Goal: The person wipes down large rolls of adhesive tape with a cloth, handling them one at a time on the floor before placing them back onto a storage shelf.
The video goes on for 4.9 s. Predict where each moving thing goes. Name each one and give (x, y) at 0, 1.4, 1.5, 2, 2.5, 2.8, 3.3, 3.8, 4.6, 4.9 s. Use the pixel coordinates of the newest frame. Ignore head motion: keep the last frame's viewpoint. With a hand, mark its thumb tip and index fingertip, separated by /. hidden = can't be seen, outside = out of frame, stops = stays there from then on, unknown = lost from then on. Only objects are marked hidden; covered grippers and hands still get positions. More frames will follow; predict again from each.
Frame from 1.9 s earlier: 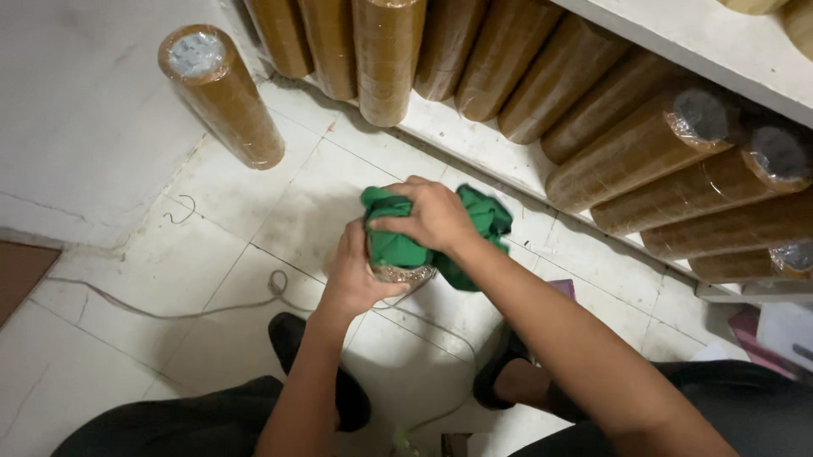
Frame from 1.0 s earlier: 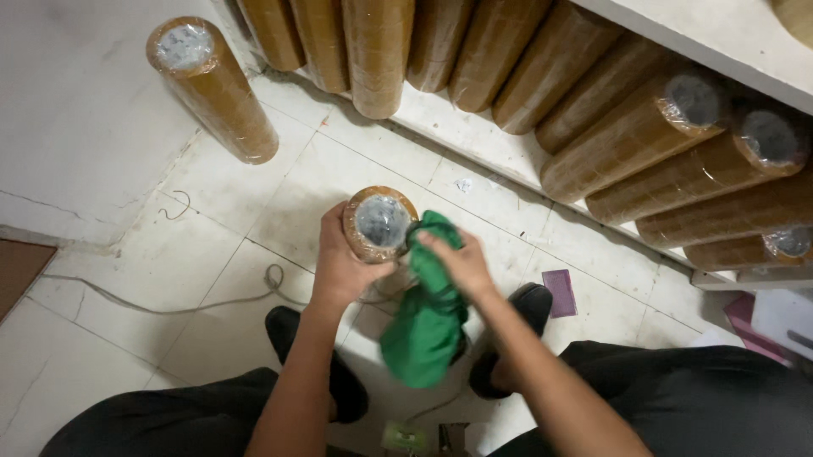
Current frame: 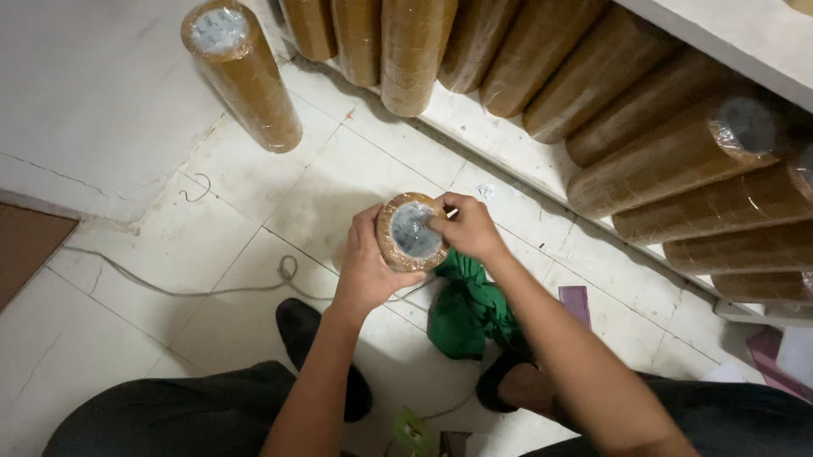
wrapped stack of brown tape rolls: (412, 232) (420, 238) (421, 241) (420, 237) (385, 220) (411, 238) (418, 240) (439, 237) (422, 245) (422, 246)
left hand: (428, 287)/(384, 212) (419, 298)/(401, 217) (417, 299)/(405, 214) (414, 296)/(392, 211) (389, 224)/(339, 196) (323, 216)/(358, 242) (343, 250)/(380, 272) (423, 224)/(387, 214) (430, 248)/(400, 221) (423, 249)/(399, 222)
right hand: (430, 228)/(431, 217) (399, 284)/(413, 290) (397, 301)/(415, 294) (402, 286)/(409, 283) (490, 197)/(509, 178) (533, 237)/(509, 206) (451, 247)/(461, 204) (449, 248)/(458, 210) (433, 244)/(436, 215) (427, 243)/(444, 230)

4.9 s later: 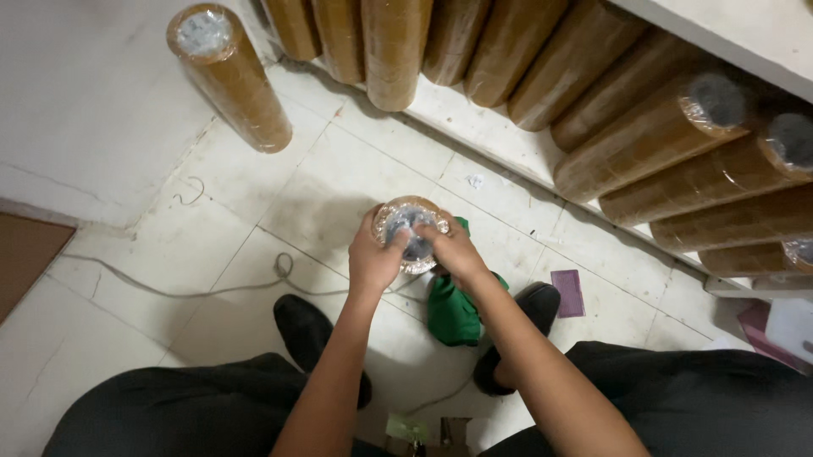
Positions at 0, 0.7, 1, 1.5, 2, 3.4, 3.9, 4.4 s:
wrapped stack of brown tape rolls: (409, 234) (414, 259) (405, 275) (390, 245) (403, 235) (548, 144) outside outside
left hand: (409, 236)/(385, 211) (370, 238)/(391, 263) (368, 241)/(394, 249) (396, 263)/(343, 230) (440, 283)/(370, 230) (523, 245)/(435, 92) outside outside
right hand: (413, 230)/(431, 218) (447, 261)/(450, 235) (446, 316)/(445, 257) (486, 297)/(447, 296) (482, 300)/(449, 295) (552, 205)/(559, 180) (744, 129)/(724, 170) outside

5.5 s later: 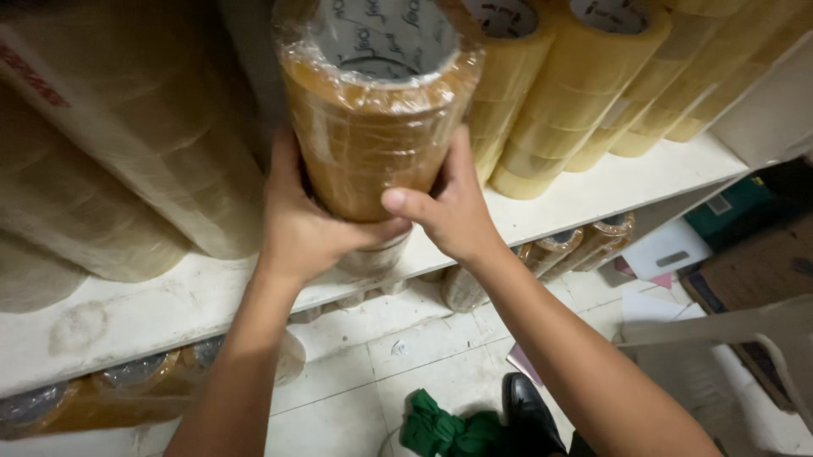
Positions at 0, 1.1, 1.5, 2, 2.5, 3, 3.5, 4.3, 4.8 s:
wrapped stack of brown tape rolls: (375, 114) (340, 57) (341, 84) (339, 59) (340, 57) (339, 62) (338, 48) (338, 32) (337, 33)
left hand: (406, 227)/(323, 128) (370, 142)/(297, 65) (373, 207)/(313, 143) (371, 201)/(312, 137) (369, 191)/(313, 121) (365, 185)/(309, 113) (361, 171)/(304, 97) (359, 163)/(307, 94) (364, 158)/(308, 88)
right hand: (390, 205)/(422, 128) (348, 101)/(398, 41) (328, 193)/(394, 121) (325, 183)/(393, 114) (322, 170)/(387, 105) (322, 164)/(385, 99) (324, 159)/(380, 99) (323, 145)/(380, 86) (324, 134)/(377, 81)

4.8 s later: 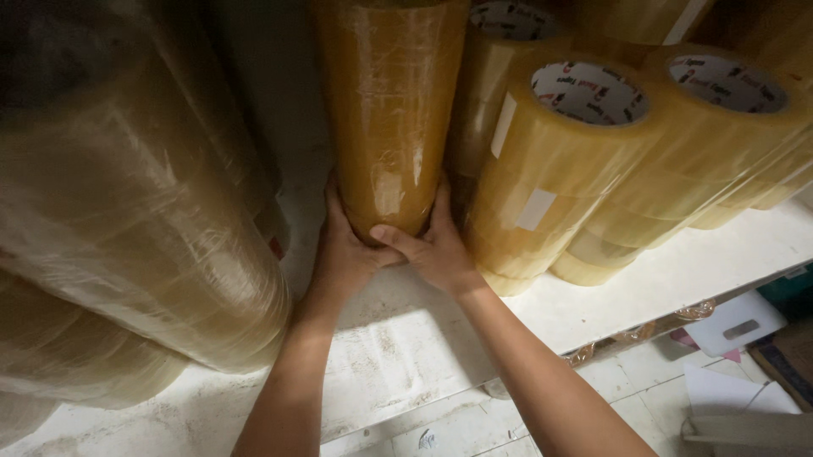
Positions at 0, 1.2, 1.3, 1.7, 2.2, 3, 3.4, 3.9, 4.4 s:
wrapped stack of brown tape rolls: (389, 114) (391, 112) (387, 111) (388, 120) (391, 120) (393, 124) (397, 130) (395, 182) (395, 182)
left hand: (414, 252)/(348, 171) (410, 226)/(332, 162) (408, 219)/(327, 162) (413, 221)/(327, 162) (400, 221)/(331, 169) (415, 211)/(336, 160) (425, 217)/(339, 148) (416, 320)/(363, 251) outside
right hand: (368, 227)/(426, 160) (367, 212)/(431, 157) (368, 210)/(429, 157) (366, 217)/(423, 164) (375, 205)/(441, 161) (401, 246)/(433, 207) (404, 257)/(434, 210) (421, 322)/(441, 264) outside/(400, 375)

